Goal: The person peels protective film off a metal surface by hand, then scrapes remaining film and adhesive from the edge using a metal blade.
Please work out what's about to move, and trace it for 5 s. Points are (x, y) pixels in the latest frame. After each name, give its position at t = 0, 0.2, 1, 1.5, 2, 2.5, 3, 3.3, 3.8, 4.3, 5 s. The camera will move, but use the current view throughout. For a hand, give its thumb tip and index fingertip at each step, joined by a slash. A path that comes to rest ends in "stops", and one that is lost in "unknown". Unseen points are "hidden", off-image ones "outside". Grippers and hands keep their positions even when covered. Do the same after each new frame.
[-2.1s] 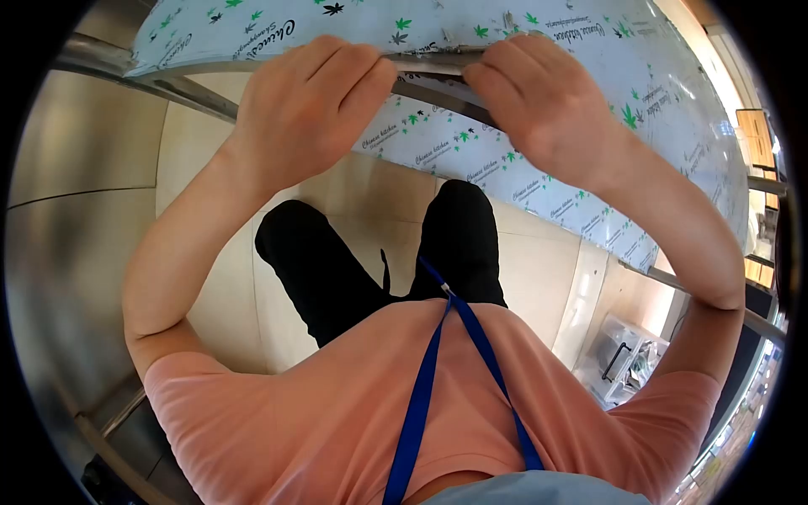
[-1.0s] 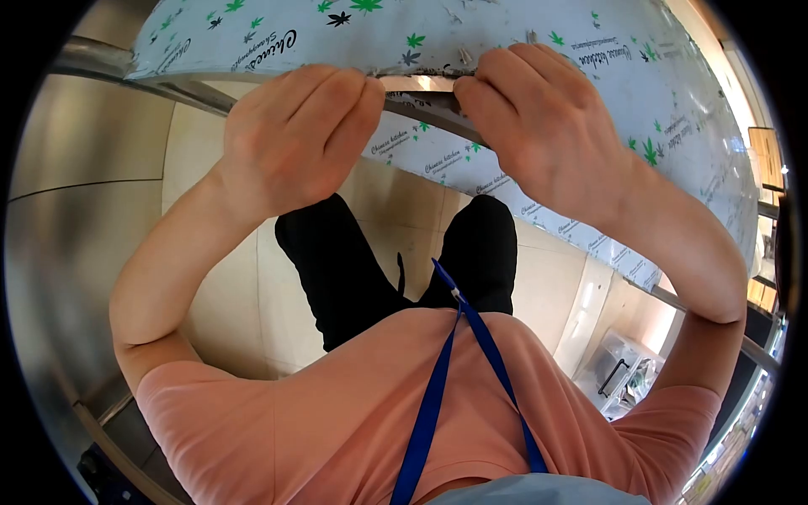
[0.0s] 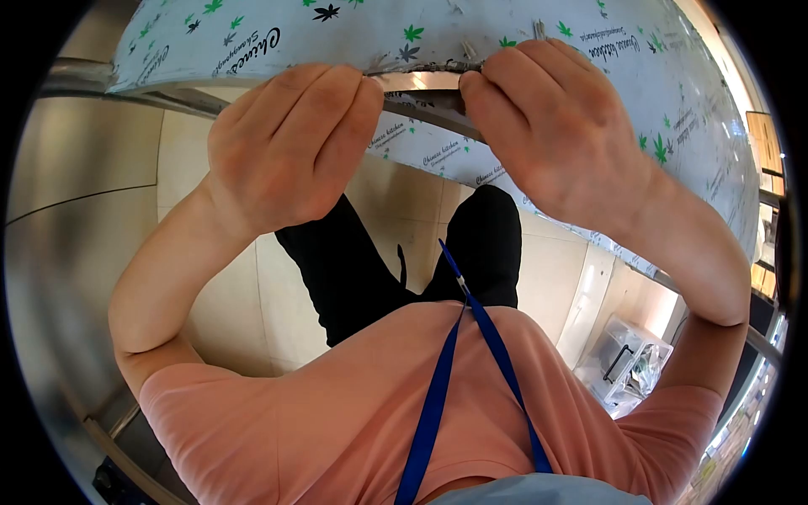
flat metal scraper blade: (417, 81) (419, 79) (355, 3) outside stops
white leaf-printed protective film: (423, 50) (423, 50) (459, 58) (478, 57) (490, 52) (502, 47) (522, 47) (518, 45) (512, 41) (512, 42) (507, 28)
left hand: (339, 107)/(362, 81) (337, 105)/(360, 81) outside (467, 68)/(452, 61) unknown
right hand: (499, 124)/(482, 84) (498, 119)/(483, 86) (491, 77)/(498, 68) (500, 61)/(499, 57) unknown

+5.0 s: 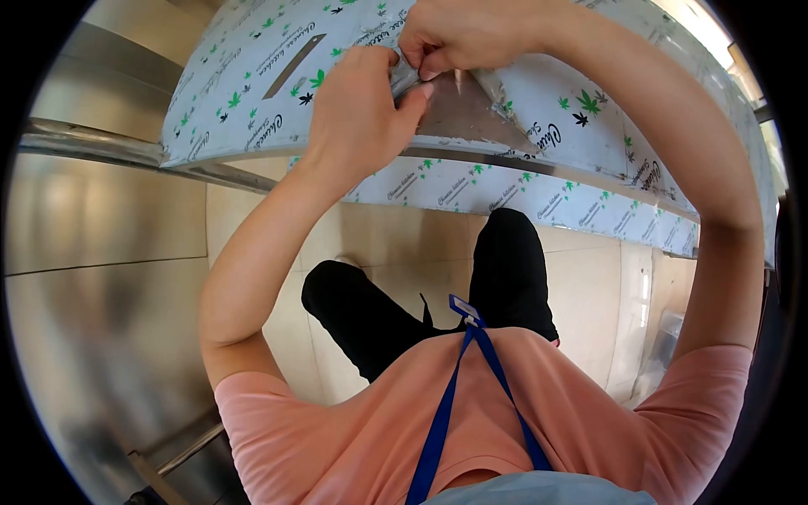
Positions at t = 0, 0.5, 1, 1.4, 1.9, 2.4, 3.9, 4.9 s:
white leaf-printed protective film: (408, 72) (415, 68) (410, 62) (403, 64) (400, 58) (424, 57) (430, 52) (433, 48)
left hand: (415, 76)/(398, 68) (409, 76)/(396, 76) (403, 69)/(389, 73) (398, 68)/(386, 75) (374, 48)/(363, 44) (419, 58)/(411, 54) (423, 51)/(417, 51) (428, 50)/(422, 51)
right hand: (437, 72)/(435, 68) (427, 71)/(431, 61) (421, 59)/(416, 54) (425, 65)/(417, 60) (441, 62)/(447, 45) (447, 55)/(452, 58) (459, 57)/(466, 57) (451, 50)/(458, 48)

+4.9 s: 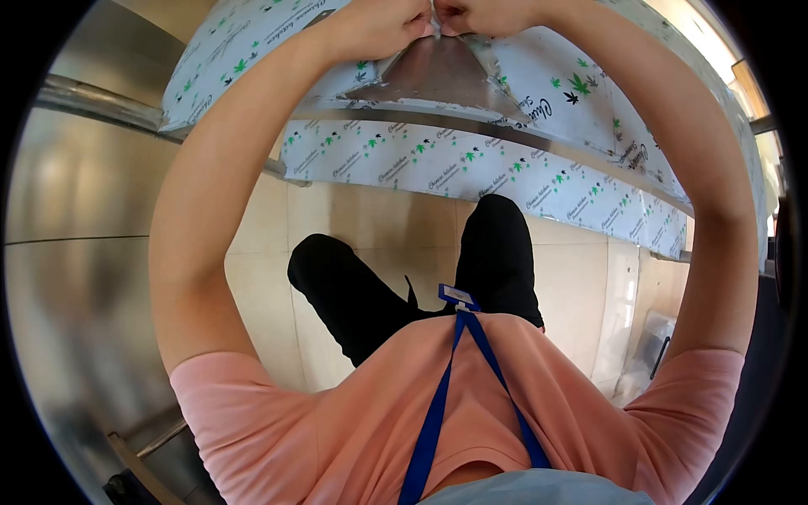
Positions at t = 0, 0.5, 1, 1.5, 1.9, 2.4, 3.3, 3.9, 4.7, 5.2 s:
flat metal scraper blade: (317, 19) (317, 19) (270, 90) (181, 26) hidden hidden hidden hidden hidden hidden
left hand: (431, 24)/(426, 26) outside (208, 36)/(205, 34) outside unknown
right hand: (453, 27)/(459, 27) (326, 17)/(326, 15) (298, 92)/(289, 71) (163, 19)/(166, 14) unknown

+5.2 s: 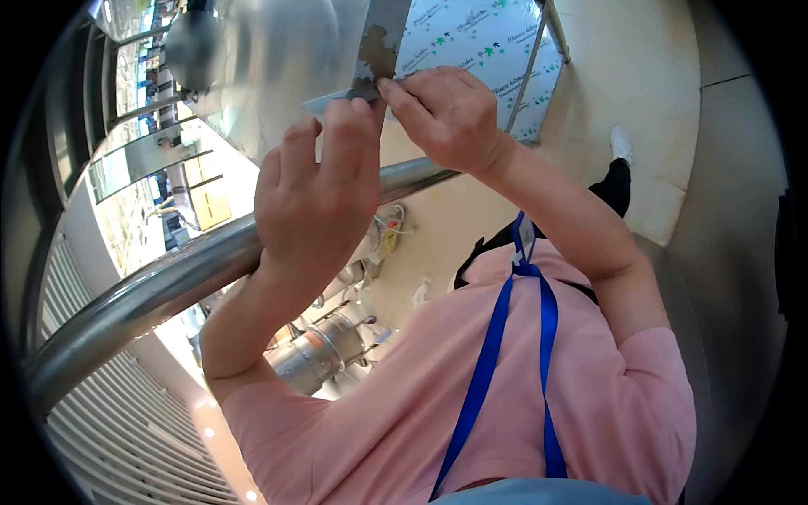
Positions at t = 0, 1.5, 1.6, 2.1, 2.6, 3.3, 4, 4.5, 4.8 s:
left hand: (351, 127)/(350, 113) (331, 79)/(323, 98) (330, 76)/(321, 96) (327, 83)/(322, 103) (339, 78)/(329, 97) (347, 69)/(333, 92) stops
right hand: (403, 101)/(392, 84) (391, 81)/(387, 91) (390, 78)/(388, 88) (387, 83)/(388, 95) (395, 77)/(396, 89) (397, 82)/(396, 96) (395, 80)/(394, 94) (394, 88)/(395, 103) (395, 80)/(393, 93)

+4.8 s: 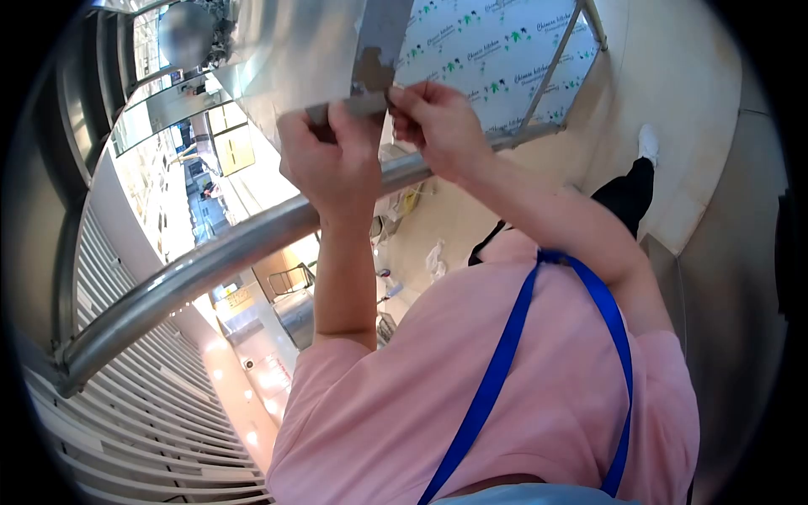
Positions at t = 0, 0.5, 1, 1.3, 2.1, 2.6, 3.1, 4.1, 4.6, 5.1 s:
flat metal scraper blade: (351, 109) (350, 106) (344, 101) (344, 108) (327, 128) (326, 124) (322, 120) (317, 119) (319, 118) (331, 105)
left hand: (341, 100)/(328, 119) (341, 100)/(330, 118) (334, 96)/(323, 113) (329, 107)/(322, 129) (306, 131)/(306, 151) (303, 127)/(301, 149) (300, 125)/(300, 149) (293, 125)/(294, 146) (303, 126)/(297, 148) (310, 106)/(298, 128)
right hand: (396, 94)/(394, 105) (396, 90)/(396, 100) (391, 82)/(392, 94) (388, 87)/(393, 93) (370, 94)/(387, 97) (370, 91)/(382, 94) (370, 94)/(384, 97) (366, 90)/(379, 93) (369, 91)/(381, 93) (386, 81)/(396, 88)

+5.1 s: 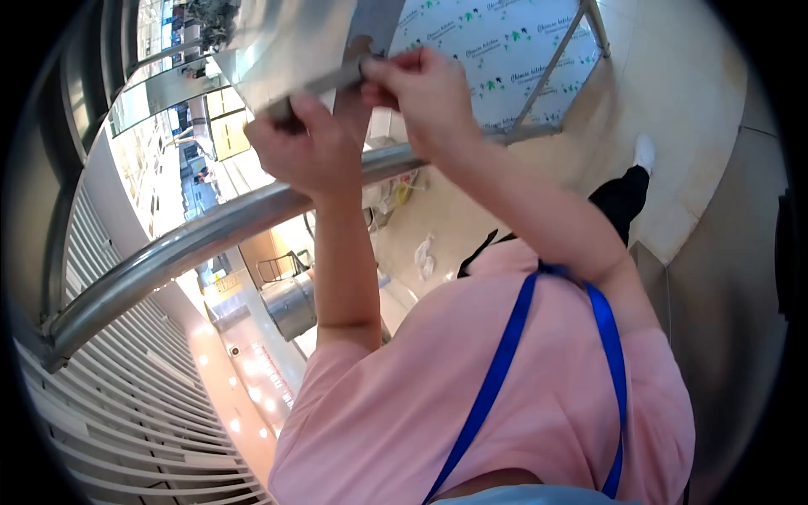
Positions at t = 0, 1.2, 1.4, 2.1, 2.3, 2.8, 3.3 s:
flat metal scraper blade: (319, 87) (352, 37) (351, 8) (346, 57) (344, 53) (341, 55) (338, 46)
left hand: (298, 87)/(286, 109) (343, 27)/(327, 50) outside/(329, 17) (334, 45)/(320, 65) (333, 47)/(321, 67) (331, 44)/(318, 65) (328, 31)/(315, 53)
right hand: (376, 66)/(386, 74) (406, 26)/(414, 31) outside (399, 52)/(403, 57) (398, 52)/(400, 56) (394, 50)/(400, 56) (399, 33)/(403, 39)

